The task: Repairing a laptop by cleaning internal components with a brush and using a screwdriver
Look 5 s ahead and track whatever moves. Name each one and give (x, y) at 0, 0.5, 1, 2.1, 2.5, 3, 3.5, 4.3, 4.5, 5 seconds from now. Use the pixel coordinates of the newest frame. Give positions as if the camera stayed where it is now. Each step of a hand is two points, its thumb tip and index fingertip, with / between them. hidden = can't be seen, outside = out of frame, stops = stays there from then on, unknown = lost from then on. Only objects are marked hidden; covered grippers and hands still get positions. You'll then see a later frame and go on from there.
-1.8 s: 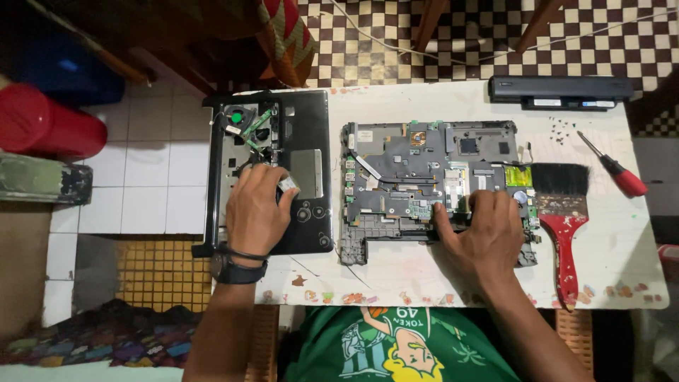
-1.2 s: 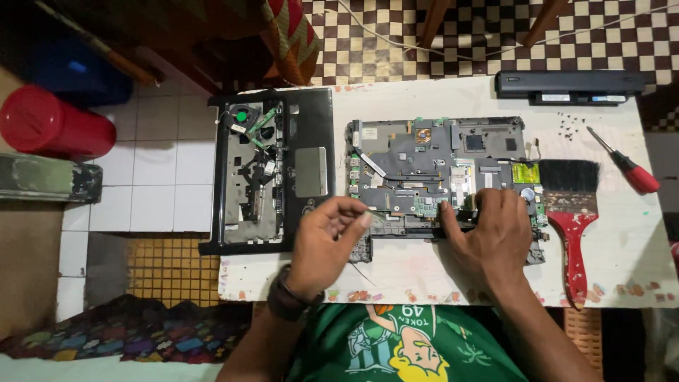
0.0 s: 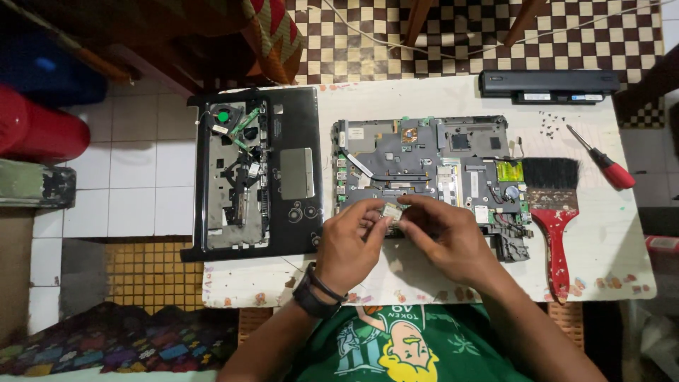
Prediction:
small wireless card with white label: (392, 213) (391, 202) (388, 202) (391, 198) (391, 200) (391, 199) (391, 199) (398, 200) stops
left hand: (387, 219)/(383, 203) (392, 212)/(386, 198) (387, 213)/(383, 196) (387, 205)/(389, 190) (389, 206)/(388, 191) (388, 206)/(388, 190) (389, 205)/(388, 192) (388, 206)/(393, 200) stops
right hand: (404, 227)/(398, 201) (404, 219)/(395, 200) (403, 218)/(396, 201) (400, 210)/(399, 190) (403, 211)/(401, 192) (407, 214)/(402, 191) (405, 213)/(401, 189) (409, 208)/(404, 192) (465, 205)/(461, 183) (603, 166)/(619, 150)

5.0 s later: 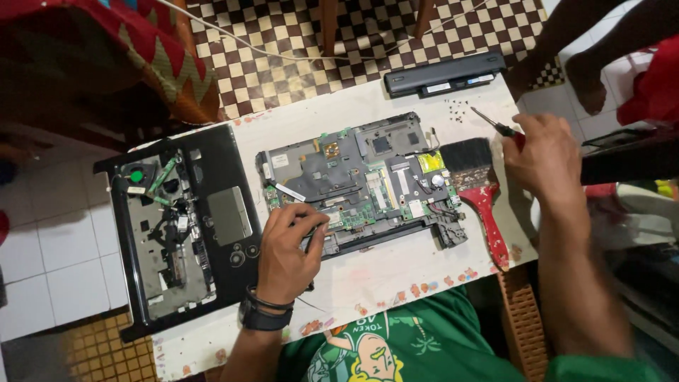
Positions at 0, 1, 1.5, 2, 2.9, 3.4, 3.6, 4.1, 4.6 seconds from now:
red and black screwdriver: (507, 132) (391, 215) (366, 217) (367, 214) (420, 205) (386, 242) (402, 234) (478, 112) (492, 111)
left hand: (323, 226)/(326, 220) (320, 226)/(321, 220) (319, 224)/(319, 220) (316, 227)/(322, 218) (359, 247)/(357, 240) (368, 256)/(359, 254) (379, 266)/(365, 253) (323, 232)/(310, 220) (320, 232)/(310, 219)
right hand: (506, 137)/(516, 119) (403, 227)/(393, 213) (372, 233)/(357, 216) (375, 224)/(365, 213) (426, 216)/(415, 216) (368, 257)/(374, 255) (387, 251)/(383, 248) (471, 122)/(474, 126) (483, 120)/(491, 112)

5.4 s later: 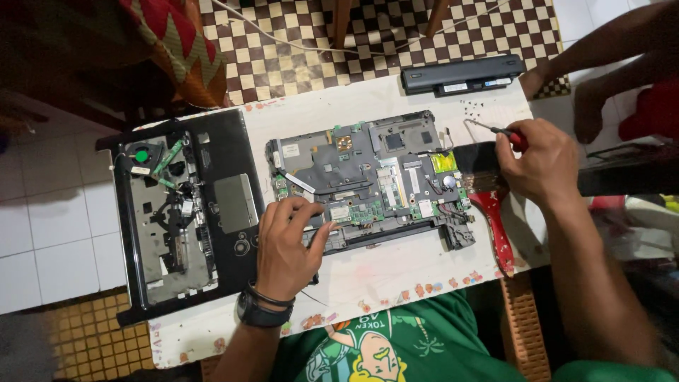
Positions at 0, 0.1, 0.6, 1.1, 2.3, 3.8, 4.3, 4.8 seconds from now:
red and black screwdriver: (507, 134) (506, 133) (476, 186) (434, 223) (406, 251) (437, 231) (404, 214) (383, 215)
left hand: (332, 225)/(320, 210) (332, 225)/(321, 209) (351, 239)/(340, 215) (377, 231)/(379, 224) (356, 231)/(367, 218) (329, 214)/(331, 199) (333, 218)/(334, 213) (329, 218)/(334, 215)
right hand: (500, 135)/(510, 141) (499, 136)/(507, 136) (473, 191)/(470, 181) (439, 230)/(432, 222) (409, 262)/(415, 244) (437, 241)/(449, 222) (397, 216)/(399, 207) (366, 216)/(367, 212)

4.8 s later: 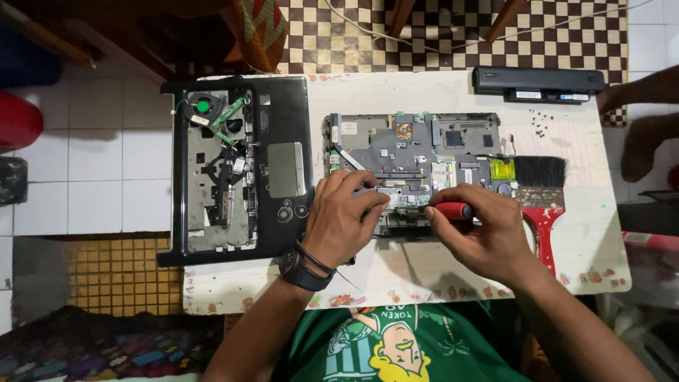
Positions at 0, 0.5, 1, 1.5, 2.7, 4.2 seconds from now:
red and black screwdriver: (446, 211) (426, 208) (407, 200) (408, 199) (419, 200) (415, 196)
left hand: (380, 205)/(386, 202) (385, 213)/(387, 201) (380, 213)/(399, 202) (378, 216)/(406, 199) (397, 210)/(404, 201) (393, 216)/(408, 192)
right hand: (428, 208)/(429, 205) (414, 207)/(428, 211) (409, 218)/(395, 194) (413, 211)/(398, 192) (394, 214)/(440, 202) (414, 203)/(429, 197)

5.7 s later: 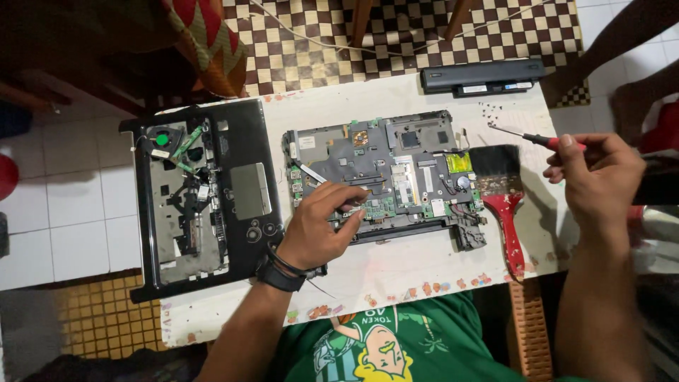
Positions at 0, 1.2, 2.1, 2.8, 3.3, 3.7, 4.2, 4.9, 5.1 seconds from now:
red and black screwdriver: (539, 140) (526, 143) (515, 140) hidden hidden (518, 142) (521, 139) (524, 134) (531, 136)
right hand: (566, 133)/(570, 143) (526, 152)/(523, 148) (519, 142)/(498, 115) (520, 146)/(504, 122) (518, 152)/(502, 121) (520, 150)/(511, 116) (526, 152)/(504, 124) (527, 143)/(517, 119) (524, 136)/(523, 123)

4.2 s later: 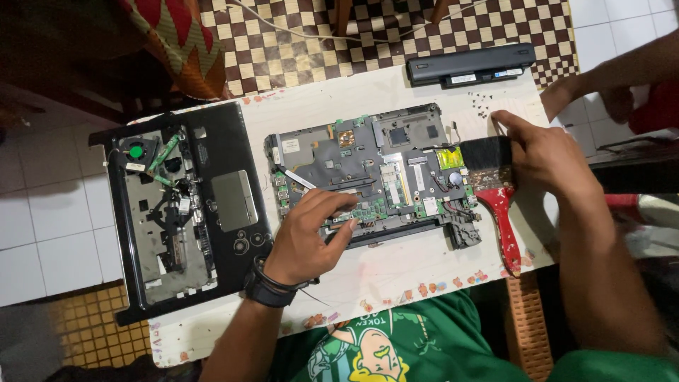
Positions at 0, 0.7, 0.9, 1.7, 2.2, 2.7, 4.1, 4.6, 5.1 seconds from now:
red and black screwdriver: (513, 129) (517, 124) (523, 126) (529, 119) (402, 221) (380, 228) (390, 250) (534, 102) (510, 107)
left hand: (355, 222)/(356, 203) (354, 222)/(357, 203) (355, 222)/(356, 203) (353, 222)/(355, 202) (367, 239)/(359, 213) (353, 224)/(356, 219) (367, 248)/(371, 249) (335, 207)/(333, 195) (335, 207)/(334, 199)
right hand: (519, 143)/(495, 114) (519, 133)/(509, 108) (516, 126)/(515, 113) (513, 118)/(514, 112) (403, 233)/(394, 214) (385, 236)/(372, 225) (375, 250)/(367, 242) (511, 99)/(512, 100) (491, 108)/(490, 110)

